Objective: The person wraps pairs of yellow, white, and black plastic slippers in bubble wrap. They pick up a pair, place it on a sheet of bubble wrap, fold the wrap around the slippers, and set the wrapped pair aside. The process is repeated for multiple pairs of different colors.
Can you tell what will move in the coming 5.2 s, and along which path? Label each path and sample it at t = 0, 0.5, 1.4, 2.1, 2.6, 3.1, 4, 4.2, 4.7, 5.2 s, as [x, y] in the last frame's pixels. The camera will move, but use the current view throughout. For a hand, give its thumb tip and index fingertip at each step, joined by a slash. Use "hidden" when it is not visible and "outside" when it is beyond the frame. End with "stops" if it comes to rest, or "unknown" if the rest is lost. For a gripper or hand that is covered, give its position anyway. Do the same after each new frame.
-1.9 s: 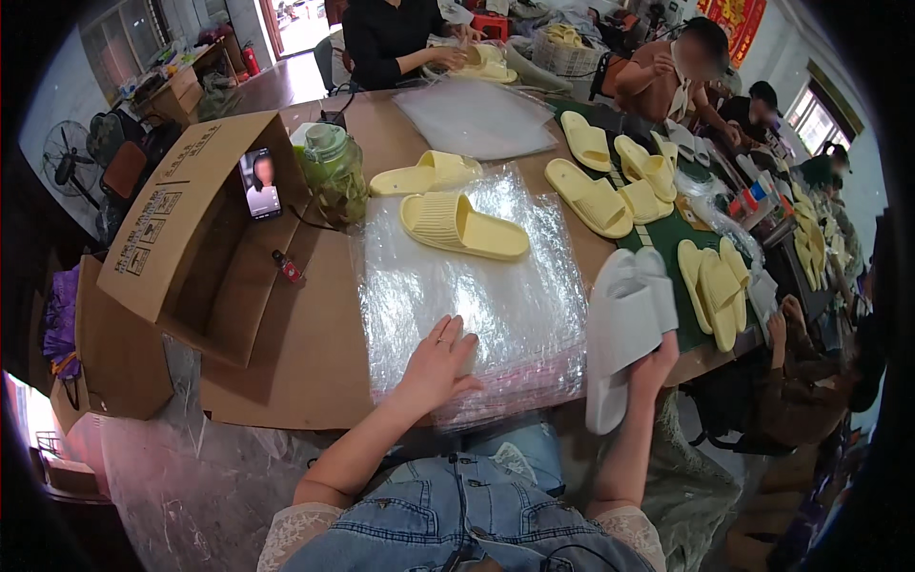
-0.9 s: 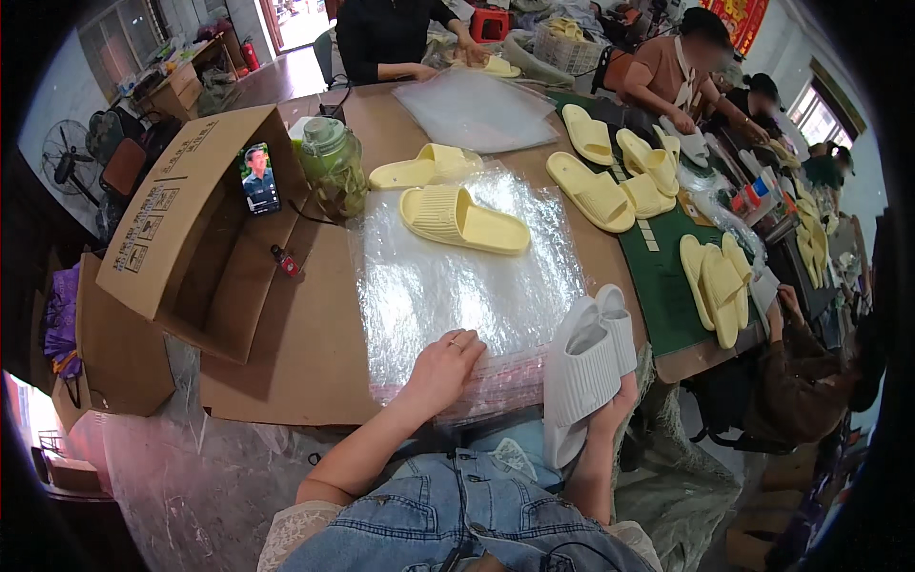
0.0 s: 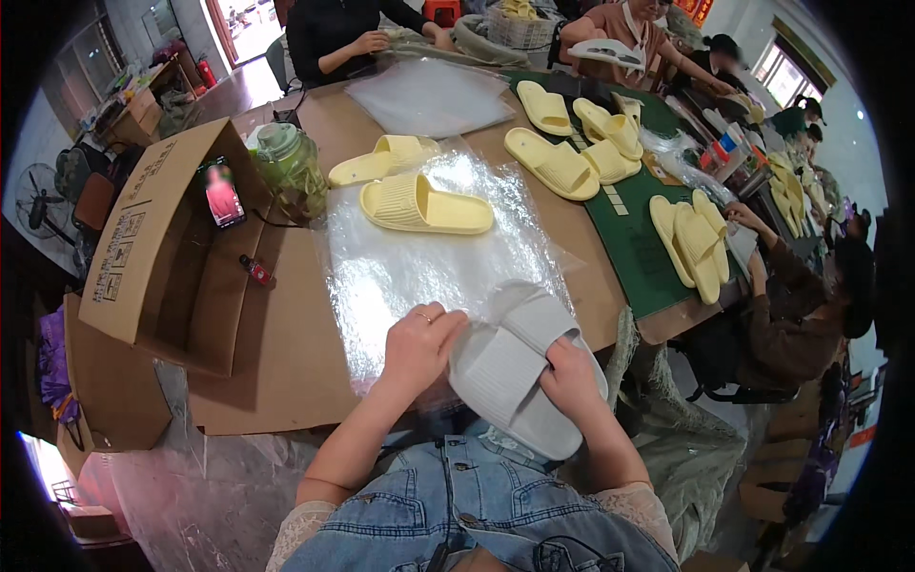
pair of white slippers: [523, 366] [463, 323] [563, 381] [542, 305] [582, 340] [537, 333] [514, 373] [498, 357] [468, 278] [473, 272]
clear plastic bag: [450, 293] [463, 303] [497, 300] [419, 214] [442, 267] [434, 291] [449, 270] [467, 268] [475, 275] [473, 279]
left hand: [458, 325]/[462, 319] [501, 395]/[509, 386] [484, 388]/[497, 379] [469, 337]/[470, 333] [472, 330]/[471, 328] [467, 349]/[470, 290] [477, 321]/[490, 292] [503, 348]/[523, 313] [537, 405]/[561, 363] [463, 323]/[468, 300]
right hand: [538, 368]/[542, 354] [479, 327]/[482, 316] [574, 368]/[575, 340] [559, 307]/[561, 294] [598, 347]/[607, 323] [562, 339]/[561, 317] [519, 377]/[526, 366] [500, 361]/[506, 348] [473, 281]/[483, 271] [479, 295]/[493, 267]

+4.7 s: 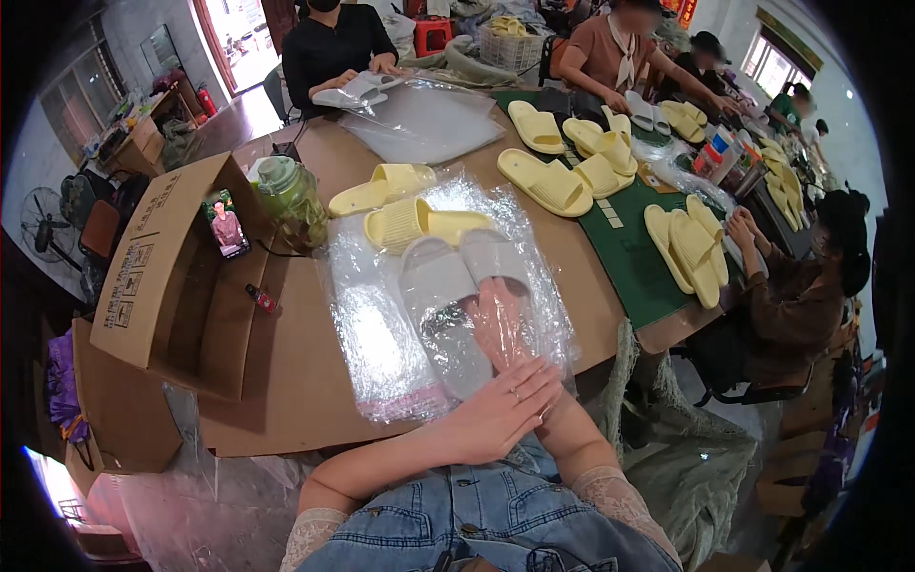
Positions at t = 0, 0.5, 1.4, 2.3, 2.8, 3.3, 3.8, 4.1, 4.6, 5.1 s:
left hand: [536, 419]/[557, 377] [461, 344]/[464, 322] [429, 325]/[408, 291] stops
right hand: [469, 303]/[479, 293] [476, 316]/[488, 288] [472, 309]/[487, 293] [474, 311]/[488, 294] [473, 311]/[487, 293] [473, 310]/[487, 293] [473, 311]/[487, 292] [474, 311]/[488, 294] [469, 311]/[487, 291] [514, 470]/[488, 447]

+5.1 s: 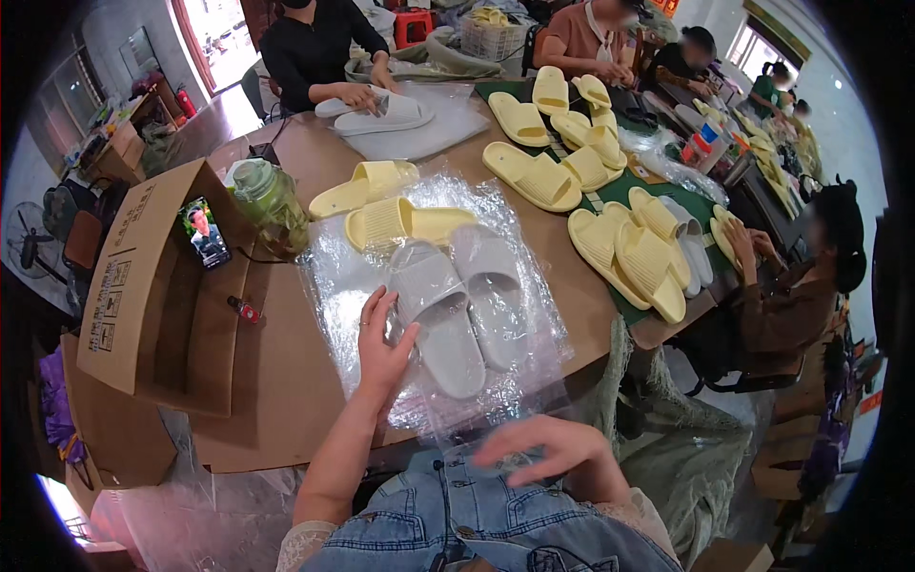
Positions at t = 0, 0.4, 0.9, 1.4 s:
pair of white slippers: [462, 305] [458, 301] [500, 348] [680, 441]
clear plastic bag: [469, 315] [464, 312] [506, 352] [674, 445]
left hand: [414, 328]/[394, 295] [409, 330]/[396, 295] [387, 319]/[381, 295] [394, 320]/[383, 295]
right hand: [512, 477]/[485, 455] [450, 312]/[475, 301] [504, 351]/[513, 341] [692, 429]/[690, 436]

